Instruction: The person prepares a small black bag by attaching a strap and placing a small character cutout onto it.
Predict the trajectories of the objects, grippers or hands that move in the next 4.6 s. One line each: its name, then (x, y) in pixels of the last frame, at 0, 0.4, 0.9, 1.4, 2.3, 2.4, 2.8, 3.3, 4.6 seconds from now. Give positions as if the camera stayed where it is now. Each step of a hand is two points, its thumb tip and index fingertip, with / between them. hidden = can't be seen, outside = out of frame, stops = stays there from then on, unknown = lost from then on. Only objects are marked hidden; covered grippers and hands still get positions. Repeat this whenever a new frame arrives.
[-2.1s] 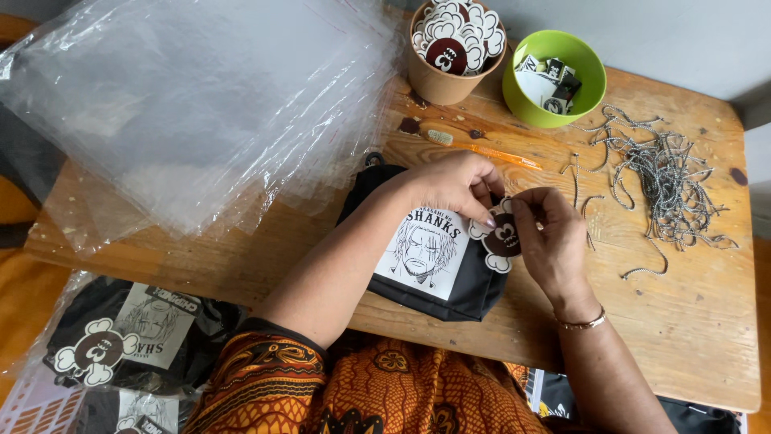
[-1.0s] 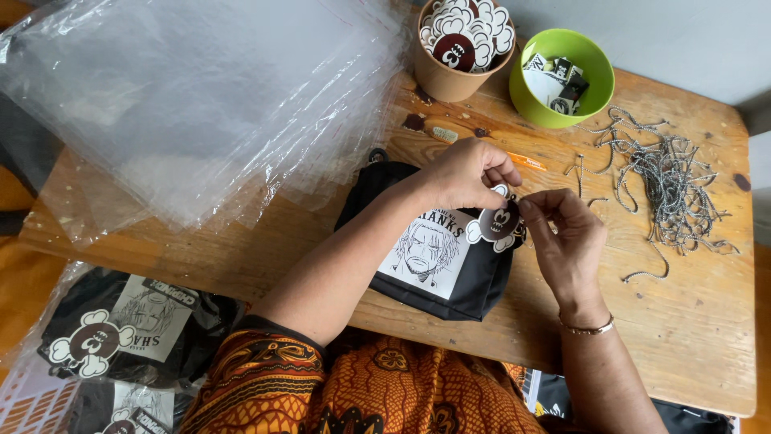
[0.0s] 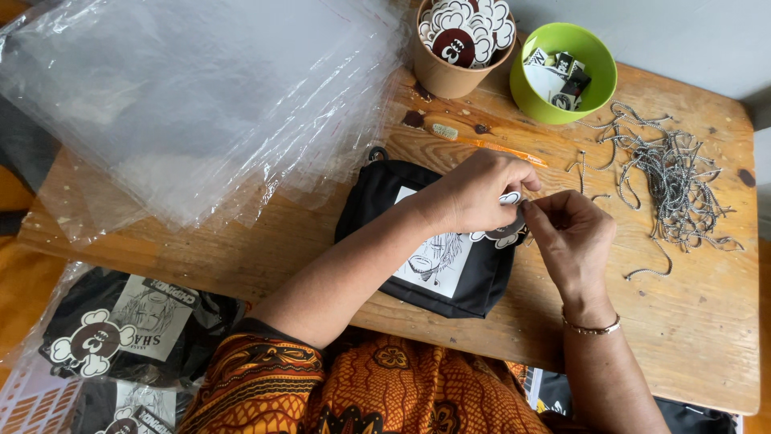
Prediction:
skull and crossbones paper tag: (504, 221) (506, 220) (506, 224) (505, 229) (501, 225) (501, 225) (494, 228) (502, 223) (502, 236)
left hand: (513, 204)/(533, 189) (515, 208)/(539, 198) (527, 172)/(527, 190) (522, 208)/(521, 209) (520, 207)/(518, 213) (523, 204)/(515, 214) (520, 184)/(515, 203) (531, 213)/(525, 201) (516, 212)/(530, 186)

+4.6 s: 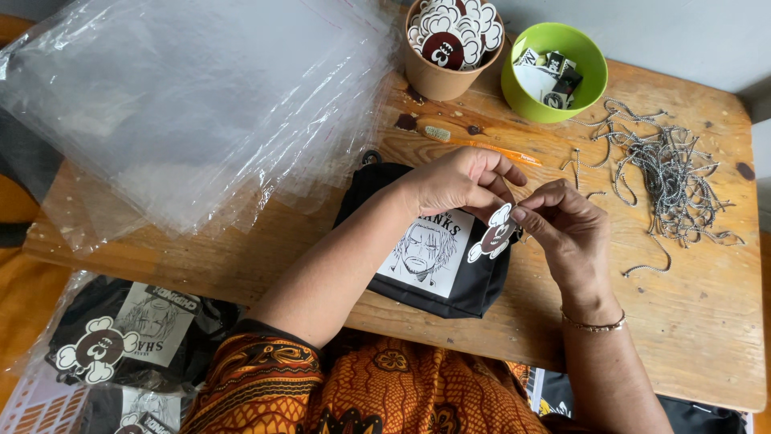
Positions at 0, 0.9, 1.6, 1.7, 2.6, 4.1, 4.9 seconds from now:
black pouch with Shanks print: (420, 241) (420, 241) (417, 240) (417, 240) (409, 225) stops
skull and crossbones paper tag: (495, 235) (477, 240) (475, 274) (477, 279) (471, 258) (464, 262) (467, 263)
thin grey tag string: (512, 200) (490, 192) (479, 244) (477, 252) (472, 234) hidden (471, 220)
left hand: (508, 211)/(522, 184) (484, 152)/(489, 126) (495, 190)/(505, 190) (494, 203)/(499, 202) (471, 168)/(474, 155) (468, 185)/(472, 189) (476, 177)/(475, 181)
right hand: (515, 207)/(528, 205) (486, 217)/(492, 210) (482, 259)/(479, 260) (493, 269)/(484, 268) (479, 235)/(477, 222) (447, 240)/(449, 238) (477, 214)/(467, 206)

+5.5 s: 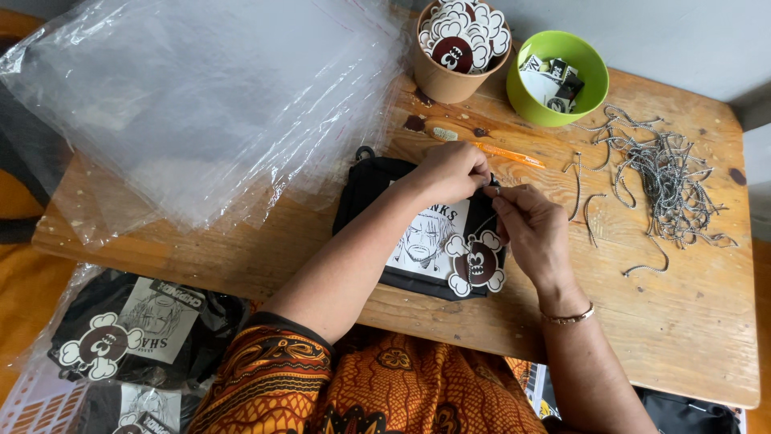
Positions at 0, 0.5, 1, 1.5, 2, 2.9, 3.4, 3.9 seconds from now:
left hand: (483, 181)/(485, 185) (486, 177)/(488, 179) (491, 180)/(493, 180) (490, 179)/(492, 182) (493, 179)/(499, 181) (486, 185)/(497, 175) (487, 174)/(493, 164) (478, 181)/(493, 178)

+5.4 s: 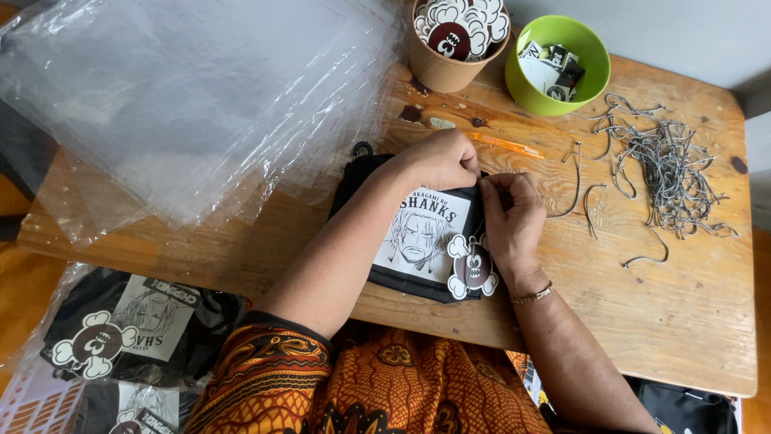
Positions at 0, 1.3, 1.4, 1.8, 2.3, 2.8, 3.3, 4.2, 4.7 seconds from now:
left hand: (470, 179)/(474, 184) (474, 172)/(472, 182) (479, 177)/(472, 186) (476, 177)/(475, 185) (474, 183)/(478, 185) (481, 183)/(478, 185) (475, 184)/(479, 187) (484, 172)/(491, 172) (480, 176)/(492, 173)

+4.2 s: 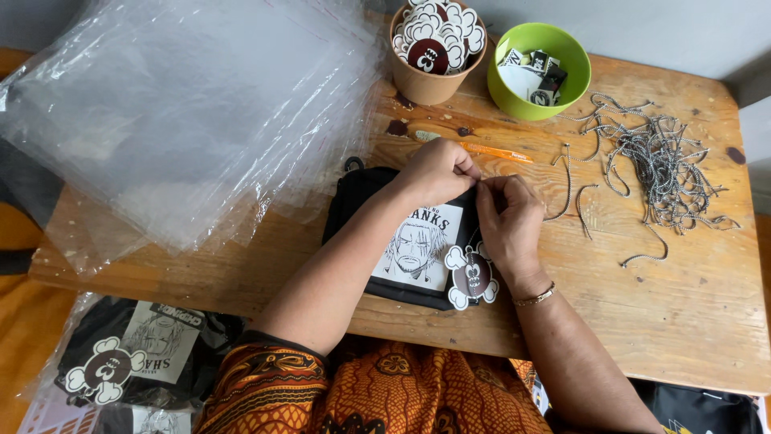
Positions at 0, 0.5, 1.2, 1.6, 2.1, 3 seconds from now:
left hand: (472, 181)/(480, 180) (469, 184)/(480, 181) (465, 188)/(457, 197) (462, 184)/(449, 198) (473, 168)/(459, 182) (477, 181)/(463, 190)
right hand: (482, 185)/(483, 189) (481, 189)/(479, 186) (473, 196)/(475, 195) (472, 195)/(473, 192) (498, 197)/(494, 204) (481, 252)/(482, 263)

